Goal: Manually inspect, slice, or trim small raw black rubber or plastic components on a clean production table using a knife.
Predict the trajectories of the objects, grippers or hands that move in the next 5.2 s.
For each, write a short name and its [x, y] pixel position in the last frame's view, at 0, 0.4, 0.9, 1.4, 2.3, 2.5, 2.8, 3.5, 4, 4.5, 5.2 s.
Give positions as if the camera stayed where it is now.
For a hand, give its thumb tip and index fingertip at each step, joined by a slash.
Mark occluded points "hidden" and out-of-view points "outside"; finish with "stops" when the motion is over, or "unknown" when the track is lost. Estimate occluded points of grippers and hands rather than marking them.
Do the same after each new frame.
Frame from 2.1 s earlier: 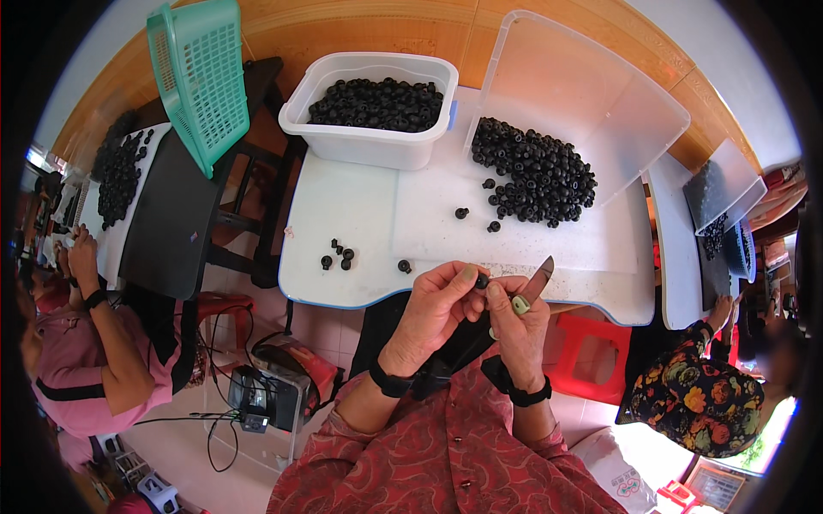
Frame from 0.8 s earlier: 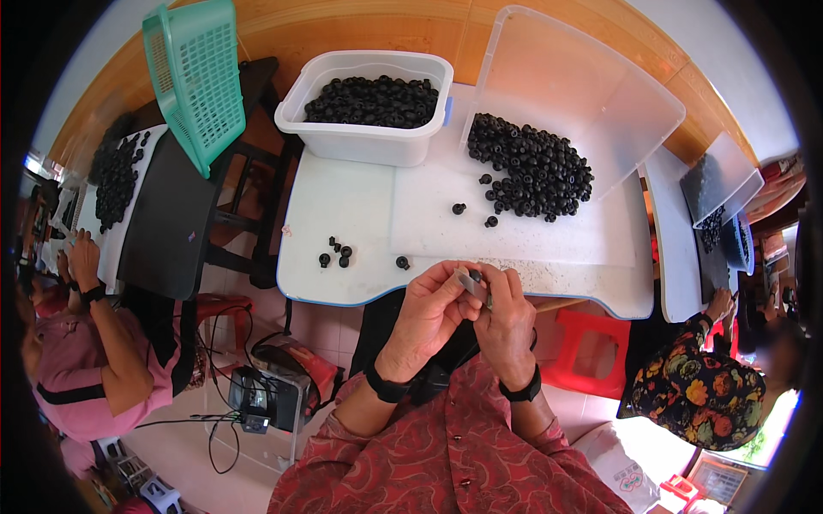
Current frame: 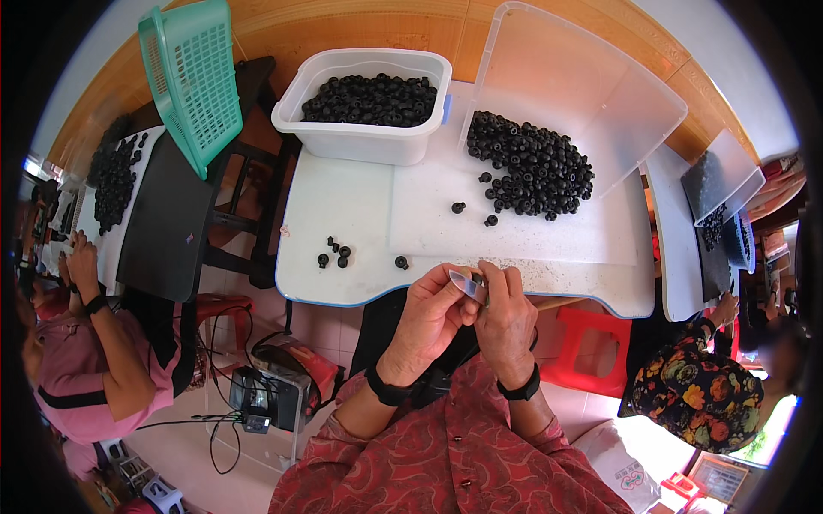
small knife with pale green handle: [475, 289] [474, 292] [486, 280] [471, 293] [481, 284] [470, 293] [469, 293] [517, 279] [526, 283] [525, 282] [519, 287]
right hand: [484, 293]/[486, 265] [485, 291]/[486, 263] [495, 283]/[497, 265] [484, 292]/[483, 264] [494, 285]/[495, 261] [485, 290]/[484, 264] [484, 290]/[482, 263] [493, 278]/[493, 268] [485, 285]/[482, 284] [491, 284]/[484, 280] [483, 287]/[474, 283]

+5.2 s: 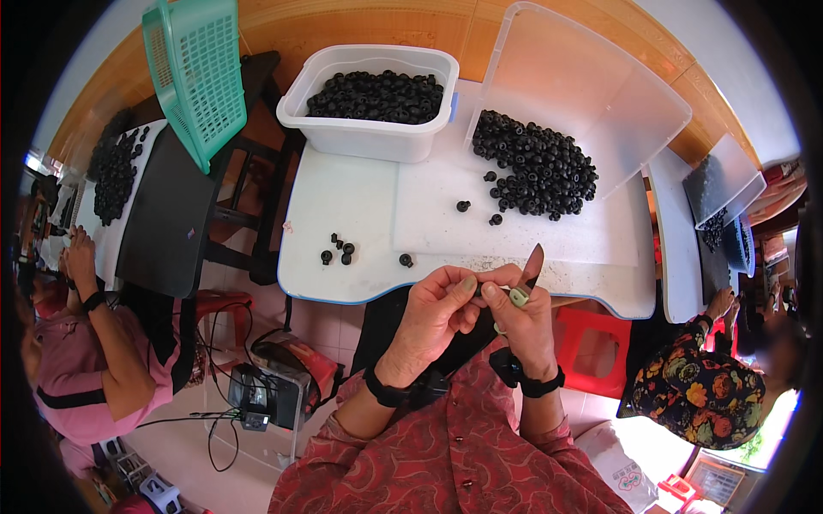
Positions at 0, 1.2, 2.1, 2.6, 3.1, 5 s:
left hand: [466, 279]/[474, 279] [479, 290]/[486, 278] [468, 283]/[473, 290] [453, 293]/[457, 280] [466, 286]/[469, 278] [501, 210]/[496, 197]

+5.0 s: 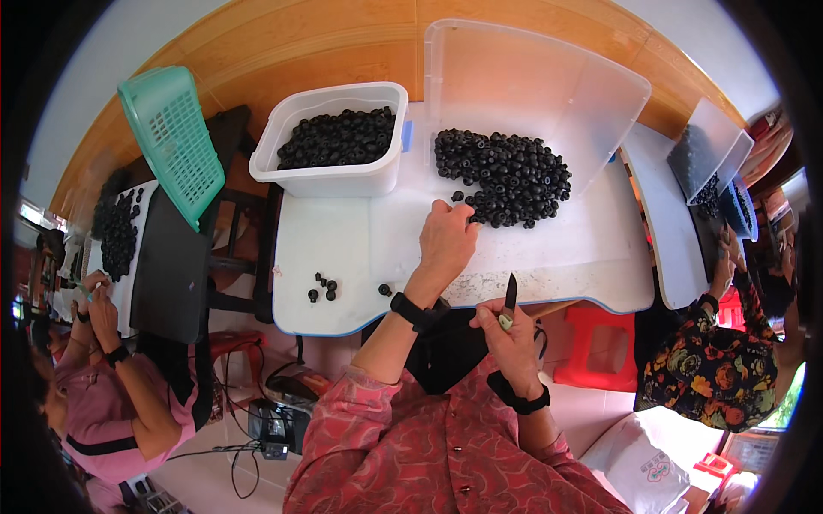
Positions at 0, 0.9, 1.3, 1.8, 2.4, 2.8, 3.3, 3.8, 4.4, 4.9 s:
small knife with pale green handle: hidden [504, 308] hidden hidden [499, 309] [498, 308] [501, 311] [503, 308] [498, 312] [488, 314]
small black rubber cap: hidden [452, 248] [451, 251] [449, 256] [446, 250] [457, 262] [451, 286] [460, 304] [462, 310] [460, 315]
left hand: [474, 226]/[468, 214] [453, 258]/[455, 243] [452, 260]/[454, 245] [450, 262]/[449, 250] [450, 259]/[446, 244] [455, 272]/[458, 247] [435, 284]/[446, 273] [449, 302]/[454, 291] [456, 313]/[457, 303] [453, 313]/[453, 307]

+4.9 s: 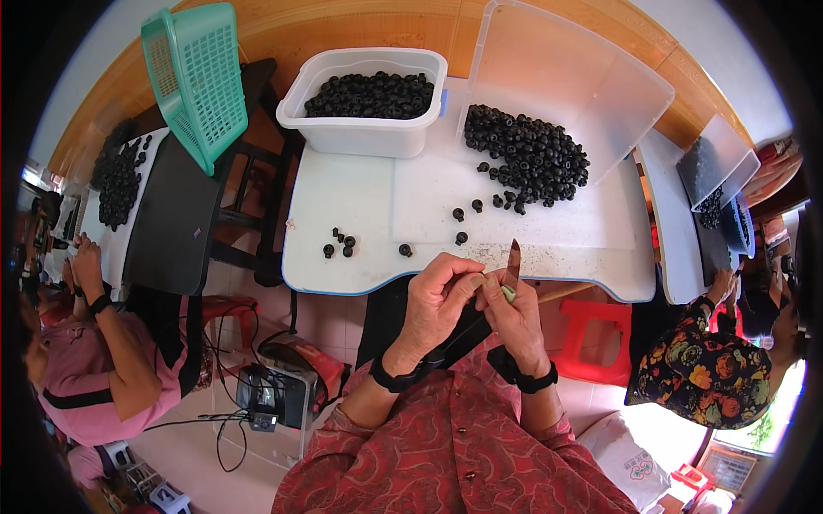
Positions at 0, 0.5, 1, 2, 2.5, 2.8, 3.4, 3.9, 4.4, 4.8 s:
small black rubber cap: [482, 280] [479, 285] [479, 277] [474, 279] [473, 274] [471, 274] [473, 272] [471, 271] [452, 262] [452, 264]
left hand: [476, 277]/[477, 271] [476, 274]/[475, 274] [460, 260]/[480, 266] [465, 270]/[474, 268] [460, 266]/[467, 258] [461, 269]/[470, 260] [466, 274]/[472, 259] [464, 275]/[472, 259] [439, 265]/[450, 249] [433, 261]/[449, 247]
right hand: [490, 276]/[480, 290] [486, 282]/[483, 292] [493, 275]/[486, 291] [485, 280]/[479, 294] [489, 279]/[483, 284] [487, 280]/[483, 281] [488, 278]/[483, 277] [482, 281]/[480, 281] [490, 280]/[488, 271] [482, 287]/[479, 282]

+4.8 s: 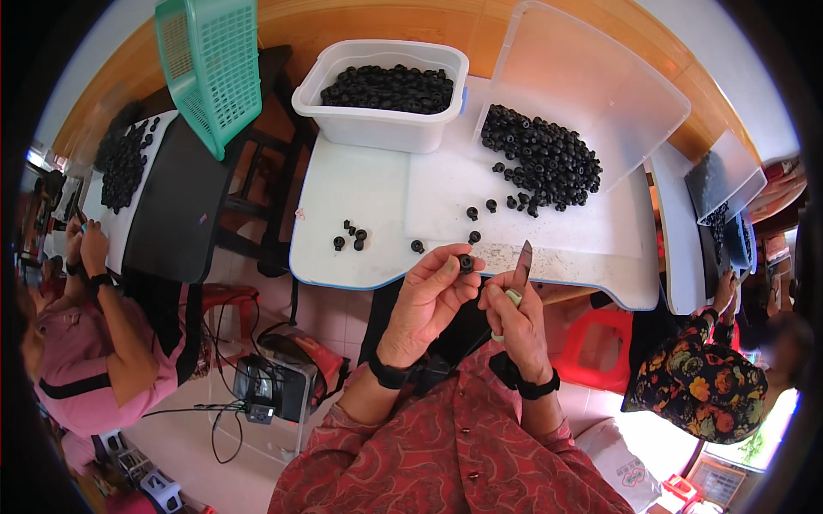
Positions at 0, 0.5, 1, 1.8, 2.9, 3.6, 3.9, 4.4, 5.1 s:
small knife with pale green handle: [517, 285] [506, 290] [506, 295] [526, 306] [545, 305] [557, 302] [556, 302] [558, 296] [559, 285]
small black rubber cap: [465, 263] [464, 266] [468, 276] [487, 298] [505, 303] [519, 302] [517, 302] [519, 293] [515, 276]
left hand: [447, 259]/[463, 246] [452, 268]/[462, 250] [463, 282]/[467, 262] [488, 307]/[488, 287] [510, 320]/[511, 296] [521, 321]/[529, 291] [521, 319]/[526, 291] [523, 308]/[528, 284] [510, 286]/[512, 266]
right hand: [493, 288]/[490, 283] [480, 297]/[482, 281] [477, 304]/[481, 271] [501, 301]/[497, 294] [521, 301]/[509, 306] [535, 295]/[525, 303] [534, 298]/[525, 303] [537, 291]/[527, 297] [531, 278]/[522, 268]

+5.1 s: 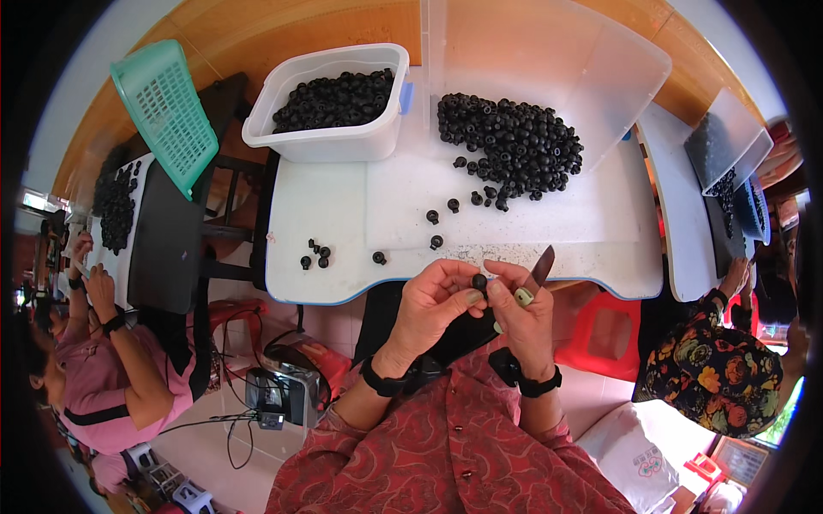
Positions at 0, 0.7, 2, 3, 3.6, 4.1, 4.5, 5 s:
small knife with pale green handle: [530, 288] [529, 291] [508, 301] [468, 294] [471, 299] [475, 291] [464, 299] [463, 296]
small black rubber cap: [480, 281] [472, 277] [467, 281] [472, 284] [465, 289] [460, 294] [467, 288] [466, 286]
left hand: [474, 293]/[476, 271] [469, 288]/[476, 266] [459, 285]/[467, 271] [461, 293]/[465, 276] [463, 301]/[461, 285] [453, 300]/[452, 288] stops
right hand: [496, 283]/[488, 271] [484, 287]/[487, 280] [490, 285]/[489, 269] [476, 293]/[480, 263] [486, 296]/[480, 265] [489, 291]/[482, 268] [484, 299]/[474, 265] [476, 295]/[474, 265]

